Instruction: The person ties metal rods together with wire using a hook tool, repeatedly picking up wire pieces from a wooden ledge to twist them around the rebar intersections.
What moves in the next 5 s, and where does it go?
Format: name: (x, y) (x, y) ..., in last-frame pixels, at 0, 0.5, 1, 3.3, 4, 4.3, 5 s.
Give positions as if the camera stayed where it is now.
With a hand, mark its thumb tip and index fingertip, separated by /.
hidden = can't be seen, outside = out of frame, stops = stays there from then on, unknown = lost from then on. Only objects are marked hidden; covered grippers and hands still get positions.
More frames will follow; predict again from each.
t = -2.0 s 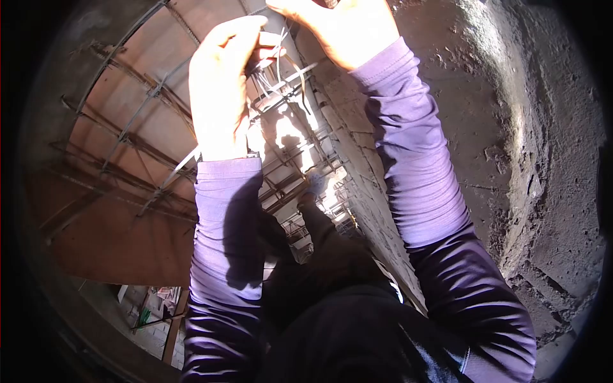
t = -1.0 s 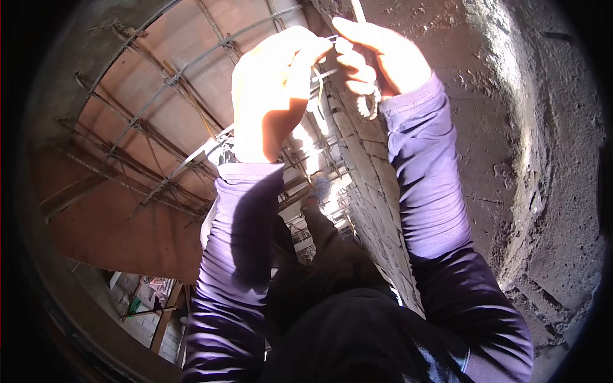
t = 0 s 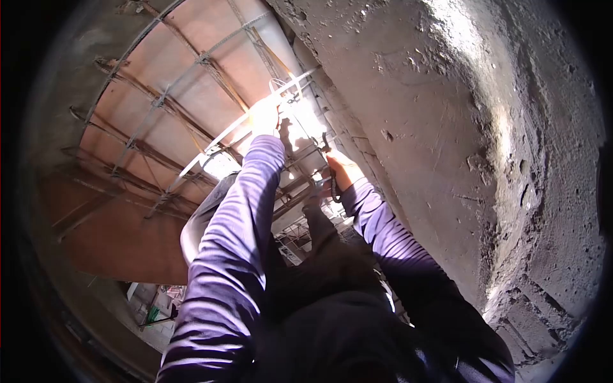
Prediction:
metal rebar hook tool: (331, 169) (324, 109) (320, 110) (312, 107) (313, 121) (314, 130) (316, 106)
piece of tie wire: (277, 91) (297, 87) (298, 86) (296, 89) (300, 85) (299, 86) (294, 83)
left hand: (277, 100)/(280, 103) (285, 88)/(288, 92) (286, 83)/(289, 84) (298, 99)/(302, 94) (300, 128)/(300, 126) (304, 124)/(303, 123) (272, 110)/(272, 102)
right hand: (329, 154)/(324, 154) (325, 118)/(325, 108) (327, 118)/(328, 110) (319, 107)/(307, 109) (309, 117)/(309, 119) (315, 133)/(320, 134) (318, 117)/(321, 124)

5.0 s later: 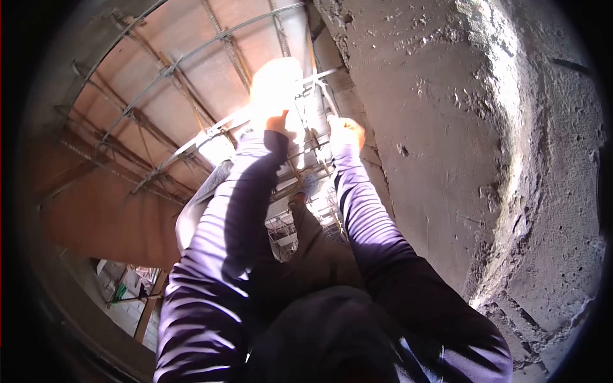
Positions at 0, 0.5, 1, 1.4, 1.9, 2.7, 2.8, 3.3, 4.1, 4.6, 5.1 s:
metal rebar hook tool: (332, 107) (325, 105) (319, 97) (305, 118) (312, 118) (323, 115) (323, 116) (327, 114) (316, 110) stops
left hand: (288, 102)/(290, 94) (176, 80)/(193, 55) (166, 95)/(179, 74) (190, 51)/(195, 35) (244, 83)/(245, 77) (221, 69)/(222, 42) (218, 65)/(219, 34) (225, 90)/(214, 68) (193, 57)/(200, 32) (185, 60)/(201, 37) (170, 57)/(186, 32)
right hand: (332, 119)/(334, 126) (330, 106)/(323, 108) (314, 99)/(325, 100) (295, 118)/(292, 129) (313, 122)/(308, 127) (322, 119)/(324, 127) (320, 121)/(322, 129) (328, 118)/(326, 126) (297, 131)/(295, 120) (310, 118)/(312, 128) (320, 111)/(320, 122)

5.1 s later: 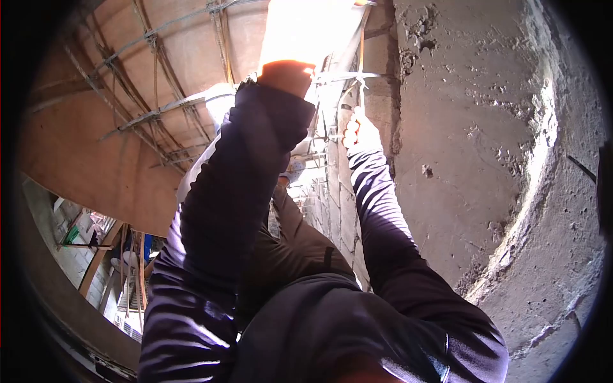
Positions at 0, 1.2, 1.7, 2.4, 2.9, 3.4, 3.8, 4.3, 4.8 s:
metal rebar hook tool: (361, 105) (358, 106) (364, 90) (357, 73) (360, 84) (361, 54) (361, 35) (353, 33) (353, 32)
bundle of tie wires: hidden (325, 62) (337, 49) (347, 54) (364, 65) (334, 46) (325, 21) (331, 20) (348, 27)
left hand: outside outside outside outside/(364, 14) outside/(386, 11) outside outside outside outside
right hand: (360, 110)/(357, 120) (357, 107)/(357, 103) (365, 86)/(368, 80) (355, 69)/(360, 68) (359, 67)/(356, 72) (357, 64)/(368, 65) (356, 37)/(356, 37) (353, 39)/(353, 32) (354, 38)/(354, 31)

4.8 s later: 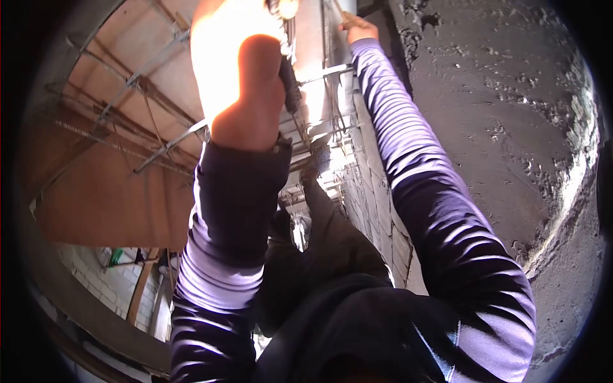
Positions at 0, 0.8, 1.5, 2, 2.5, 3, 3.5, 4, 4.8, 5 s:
metal rebar hook tool: (342, 16) (340, 14) (342, 16) (343, 16) (343, 19) (348, 166) (438, 252) (522, 359) (536, 333) (470, 339)
bundle of tie wires: (287, 62) (282, 79) (260, 72) (249, 75) (268, 90) (287, 168) (357, 374) outside (285, 378) (292, 377)
left hand: outside (269, 63)/(278, 61) outside/(263, 5) outside outside (239, 91)/(277, 92) (360, 377)/(369, 362) outside (275, 382)/(265, 371) outside/(273, 363)
right hand: (344, 23)/(343, 14) (339, 17)/(340, 21) (343, 20)/(342, 23) (344, 18)/(341, 25) (345, 18)/(351, 24) (353, 170)/(356, 156) (343, 360)/(346, 327) (503, 377)/(494, 362) (520, 350)/(507, 338) (433, 355)/(426, 344)

